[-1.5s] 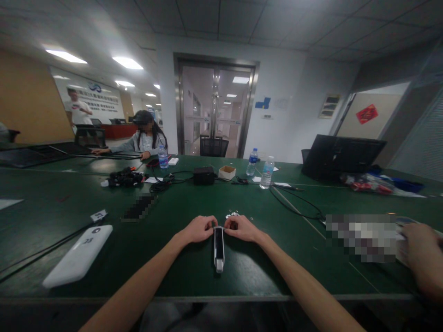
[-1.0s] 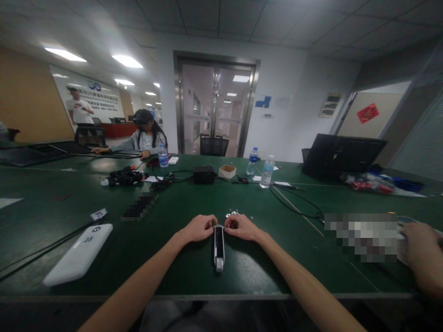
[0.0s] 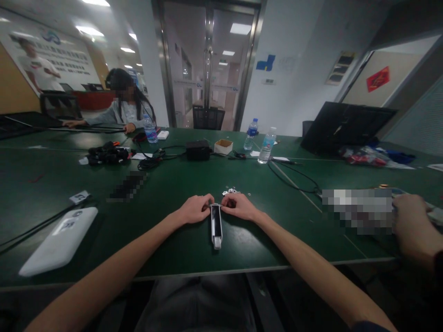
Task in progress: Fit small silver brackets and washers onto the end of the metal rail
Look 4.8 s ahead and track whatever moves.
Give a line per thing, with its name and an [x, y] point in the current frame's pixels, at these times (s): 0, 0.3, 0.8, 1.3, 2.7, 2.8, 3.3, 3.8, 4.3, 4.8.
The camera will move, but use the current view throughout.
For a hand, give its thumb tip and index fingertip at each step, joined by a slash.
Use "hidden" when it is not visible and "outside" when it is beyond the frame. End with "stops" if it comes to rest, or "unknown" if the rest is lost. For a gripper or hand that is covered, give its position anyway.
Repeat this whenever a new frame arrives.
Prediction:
long silver metal rail: [216, 225] [216, 226] [211, 210] [215, 205] stops
left hand: [210, 209]/[213, 205] [210, 209]/[213, 206] [208, 192]/[211, 192] [207, 189]/[205, 191] [208, 189]/[206, 191] stops
right hand: [222, 208]/[223, 208] [224, 208]/[224, 208] [221, 196]/[220, 196] [221, 191]/[220, 191] [219, 189]/[217, 188] [219, 189]/[216, 188] [227, 189]/[224, 187] [243, 175]/[238, 173] [247, 194]/[244, 190] [253, 193]/[251, 194]

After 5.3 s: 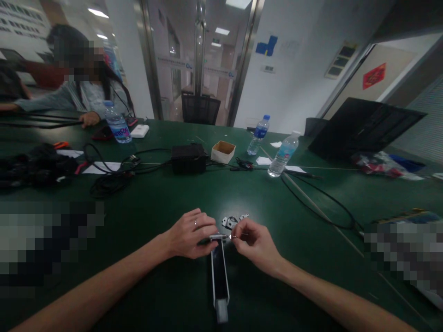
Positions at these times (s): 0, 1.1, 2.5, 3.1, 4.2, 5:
long silver metal rail: [219, 273] [220, 274] [218, 275] [218, 275] [213, 276] [216, 284]
left hand: [215, 241]/[217, 234] [199, 239]/[201, 236] [201, 241]/[206, 239] [201, 241]/[206, 237] [203, 242]/[209, 232] [200, 249]/[203, 249]
right hand: [233, 242]/[236, 242] [232, 239]/[227, 236] [231, 239]/[226, 240] [230, 239]/[226, 240] [237, 228]/[233, 227] [268, 239]/[265, 240]

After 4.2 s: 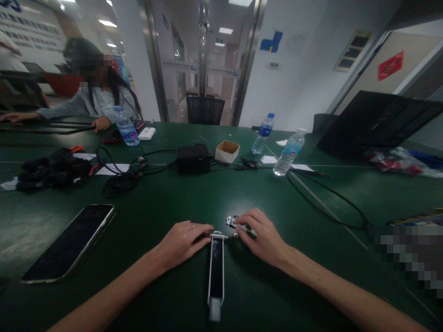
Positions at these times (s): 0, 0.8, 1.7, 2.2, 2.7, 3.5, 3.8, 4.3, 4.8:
long silver metal rail: [217, 272] [219, 279] [220, 282] [220, 283] [220, 281] [218, 281] [216, 279] [218, 282] [219, 283]
small silver washer: hidden [262, 234] [238, 234] [216, 252] [222, 241] [225, 242] hidden hidden hidden
left hand: [208, 238]/[213, 230] [205, 246]/[207, 246] [208, 247]/[209, 243] [209, 252]/[214, 251] [205, 243]/[209, 242] [205, 245]/[209, 243] [206, 247]/[208, 241] [202, 246]/[209, 244] [202, 248]/[209, 246]
right hand: [240, 226]/[236, 225] [272, 237]/[269, 238] [242, 236]/[239, 236] [219, 253]/[220, 254] [226, 242]/[223, 244] [230, 244]/[227, 246] [237, 231]/[233, 229] [259, 235]/[252, 233] [263, 239]/[258, 237]

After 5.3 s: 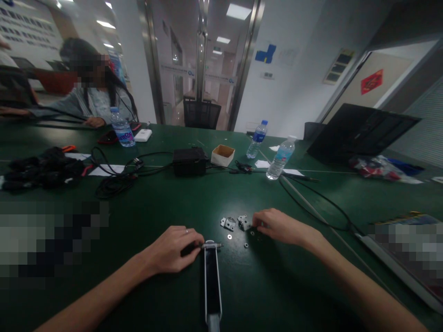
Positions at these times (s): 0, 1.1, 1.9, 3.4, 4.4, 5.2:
small silver washer: [254, 228] [232, 239] [217, 245] [220, 246] [219, 246] hidden
left hand: [197, 250]/[204, 247] [198, 248]/[203, 242] [206, 248]/[209, 249] [194, 249]/[199, 249] [198, 251]/[201, 247] [198, 251]/[201, 248]
right hand: [260, 229]/[255, 230] [233, 245]/[232, 245] [221, 249]/[221, 249] [222, 247]/[221, 249] [222, 247]/[221, 248] [239, 219]/[237, 220]

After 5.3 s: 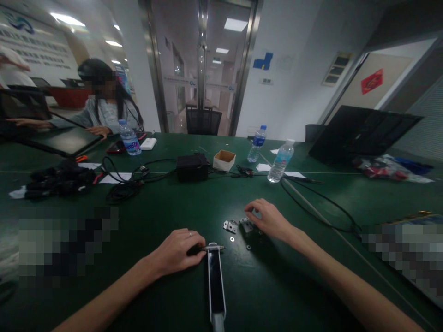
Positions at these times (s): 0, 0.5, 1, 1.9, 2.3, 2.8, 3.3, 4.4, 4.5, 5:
small silver bracket: [230, 226] [230, 226] [230, 226] [230, 226] [230, 226] [230, 226] [230, 226] [227, 225] [227, 224] [238, 216]
small silver washer: hidden hidden [249, 221] [252, 221] [253, 221] [222, 250] [225, 245] hidden hidden hidden
left hand: [202, 253]/[205, 250] [202, 253]/[205, 250] [202, 254]/[205, 251] [200, 251]/[202, 242] [200, 249]/[201, 240] [218, 256]/[220, 249] [203, 246]/[207, 244] [200, 252]/[203, 252] [200, 253]/[203, 252] [204, 251]/[206, 251]
right hand: [247, 214]/[245, 215] [248, 224]/[243, 219] [252, 221]/[249, 222] [254, 222]/[254, 223] [254, 224]/[254, 227] [222, 250]/[224, 257] [226, 243]/[225, 247] [235, 230]/[227, 224] [236, 227]/[228, 223] [242, 219]/[238, 216]

